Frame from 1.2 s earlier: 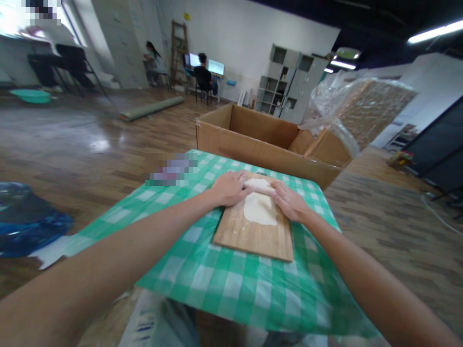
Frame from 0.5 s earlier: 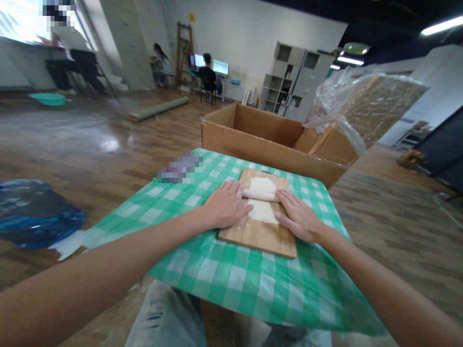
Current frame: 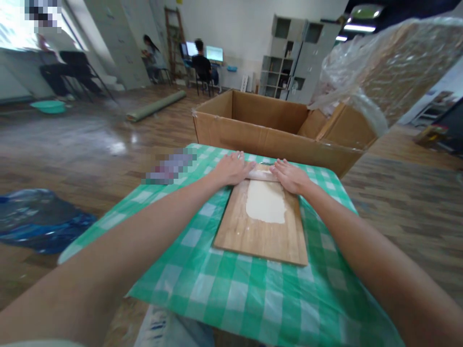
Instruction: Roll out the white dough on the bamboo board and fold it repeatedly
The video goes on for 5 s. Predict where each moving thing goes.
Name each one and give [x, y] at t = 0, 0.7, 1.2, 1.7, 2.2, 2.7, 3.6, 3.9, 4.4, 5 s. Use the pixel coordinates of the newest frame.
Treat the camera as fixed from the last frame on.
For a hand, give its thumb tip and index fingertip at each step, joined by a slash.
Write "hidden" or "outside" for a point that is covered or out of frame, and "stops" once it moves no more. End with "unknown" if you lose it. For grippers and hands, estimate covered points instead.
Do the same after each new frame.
wooden rolling pin: [262, 175] [260, 189] [260, 195] [264, 178] [264, 176] [261, 189] [268, 177] [267, 174] [268, 183] [260, 197]
left hand: [255, 165]/[247, 158] [252, 193]/[244, 175] [253, 213]/[244, 184] [256, 170]/[250, 167] [256, 167]/[251, 161] [254, 192]/[245, 174] [263, 165]/[252, 157] [263, 159]/[248, 149] [261, 173]/[250, 164] [246, 214]/[241, 187]
right hand: [271, 172]/[266, 165] [272, 207]/[276, 183] [276, 225]/[276, 191] [272, 174]/[266, 169] [272, 170]/[269, 168] [274, 203]/[277, 183] [276, 169]/[272, 167] unknown

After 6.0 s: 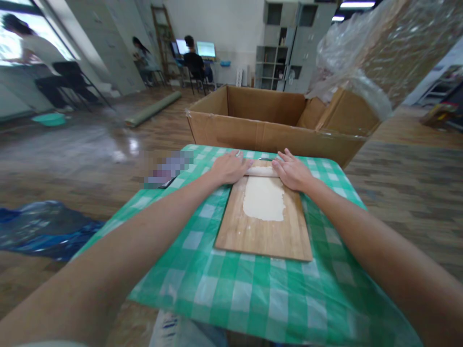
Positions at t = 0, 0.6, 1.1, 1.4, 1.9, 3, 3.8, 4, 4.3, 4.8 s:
wooden rolling pin: [262, 172] [260, 188] [263, 193] [266, 180] [267, 171] [261, 194] [255, 173] [258, 179] [259, 188] [258, 202]
left hand: [253, 161]/[244, 156] [250, 200]/[241, 177] [250, 206]/[245, 181] [259, 175]/[253, 163] [263, 159]/[250, 149] [252, 214]/[242, 190] [247, 163]/[239, 155] [247, 170]/[240, 160] [247, 193]/[242, 175] [247, 229]/[240, 193]
right hand: [273, 164]/[271, 162] [275, 206]/[278, 181] [271, 228]/[282, 191] [277, 182]/[278, 174] [277, 161]/[274, 165] [283, 219]/[281, 188] [266, 167]/[266, 164] [268, 178]/[271, 168] [271, 207]/[277, 180] [272, 245]/[280, 202]

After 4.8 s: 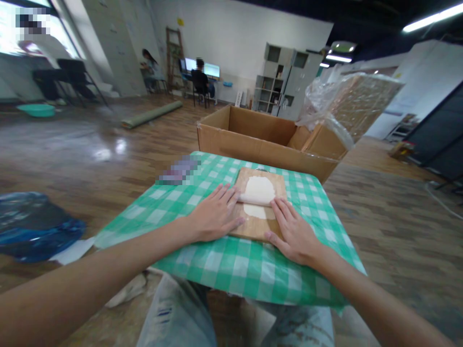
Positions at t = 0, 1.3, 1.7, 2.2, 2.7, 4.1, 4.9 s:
wooden rolling pin: [255, 200] [260, 188] [257, 194] [252, 199] [251, 186] [251, 201] [262, 182]
left hand: [245, 220]/[241, 194] [254, 180]/[245, 170] [248, 194]/[244, 182] [241, 218]/[237, 191] [246, 180]/[237, 172] [242, 217]/[240, 195] [261, 170]/[254, 161]
right hand: [265, 233]/[272, 202] [271, 189]/[269, 183] [265, 214]/[271, 193] [266, 227]/[270, 199] [259, 181]/[260, 176] [255, 226]/[267, 201] [269, 175]/[265, 174]

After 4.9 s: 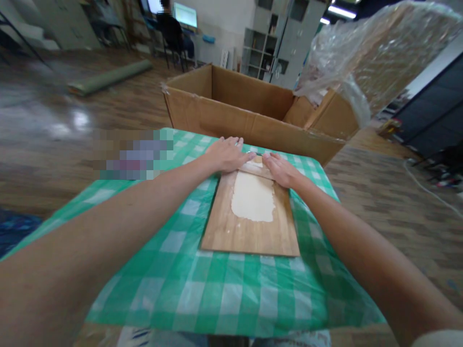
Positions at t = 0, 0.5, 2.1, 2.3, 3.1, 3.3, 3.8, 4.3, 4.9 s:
wooden rolling pin: [255, 170] [250, 181] [242, 182] [243, 187] [249, 218] [249, 211] [248, 179] [252, 194] [243, 215]
left hand: [255, 155]/[244, 142] [244, 174]/[238, 163] [233, 168]/[231, 159] [233, 176]/[230, 168] [238, 244]/[226, 202] [240, 229]/[227, 193] [244, 163]/[230, 149] [243, 183]/[232, 162] [230, 236]/[223, 195]
right hand: [265, 161]/[259, 159] [260, 184]/[262, 173] unknown

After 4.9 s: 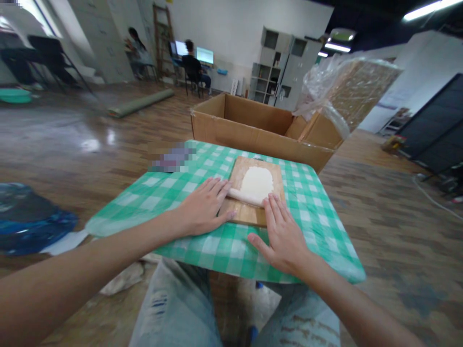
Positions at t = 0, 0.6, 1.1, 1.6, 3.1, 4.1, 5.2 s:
wooden rolling pin: [247, 198] [251, 181] [250, 187] [246, 198] [252, 181] [246, 201] [247, 183]
left hand: [236, 212]/[232, 186] [245, 171]/[239, 163] [242, 181]/[238, 174] [235, 220]/[234, 191] [249, 168]/[242, 159] [238, 228]/[232, 195] [242, 176]/[237, 172]
right hand: [248, 237]/[264, 200] [259, 177]/[258, 172] [259, 189]/[262, 177] [253, 240]/[261, 200] [260, 174]/[260, 169] [252, 253]/[260, 205] [257, 180]/[250, 176]

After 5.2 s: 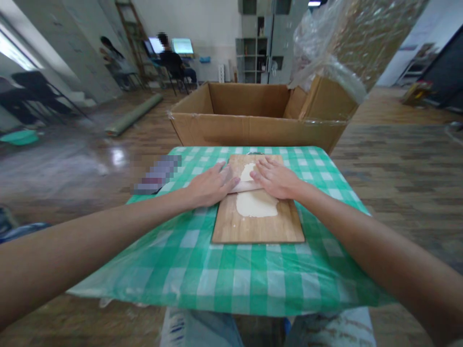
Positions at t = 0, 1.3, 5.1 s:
wooden rolling pin: [247, 186] [248, 194] [240, 193]
right hand: [256, 181]/[248, 176] [257, 195]/[259, 178] [260, 200]/[254, 188]

